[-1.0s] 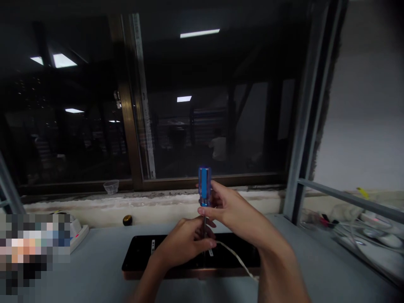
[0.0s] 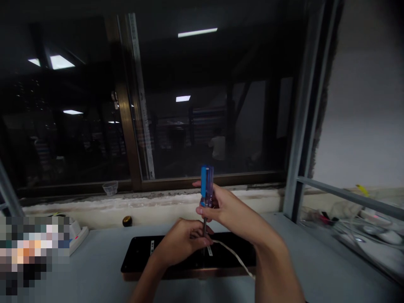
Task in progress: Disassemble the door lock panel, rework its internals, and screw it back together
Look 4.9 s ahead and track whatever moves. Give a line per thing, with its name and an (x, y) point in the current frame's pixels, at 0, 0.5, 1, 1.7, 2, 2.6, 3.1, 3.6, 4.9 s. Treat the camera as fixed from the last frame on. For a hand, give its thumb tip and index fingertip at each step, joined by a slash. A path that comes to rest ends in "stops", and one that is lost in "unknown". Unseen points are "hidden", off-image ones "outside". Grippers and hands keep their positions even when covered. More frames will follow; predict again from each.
blue-handled screwdriver: (206, 199) (204, 198) (206, 197) (237, 185) (228, 191) (226, 199) (228, 198) (229, 194) (231, 195)
white lock panel cable: (234, 253) (234, 253) (234, 253) (234, 253) (234, 253) (234, 253) (234, 253) (236, 253) (236, 244)
left hand: (214, 244)/(215, 242) (209, 243)/(210, 243) (202, 254)/(206, 250) (185, 295)/(194, 288) outside (213, 246)/(211, 232) (217, 257)/(218, 236) (209, 244)/(217, 236) (213, 240)/(210, 238)
right hand: (199, 209)/(196, 198) (200, 208)/(197, 202) (200, 207)/(199, 205) (219, 190)/(220, 186) (216, 199)/(217, 197) (217, 204)/(217, 202) stops

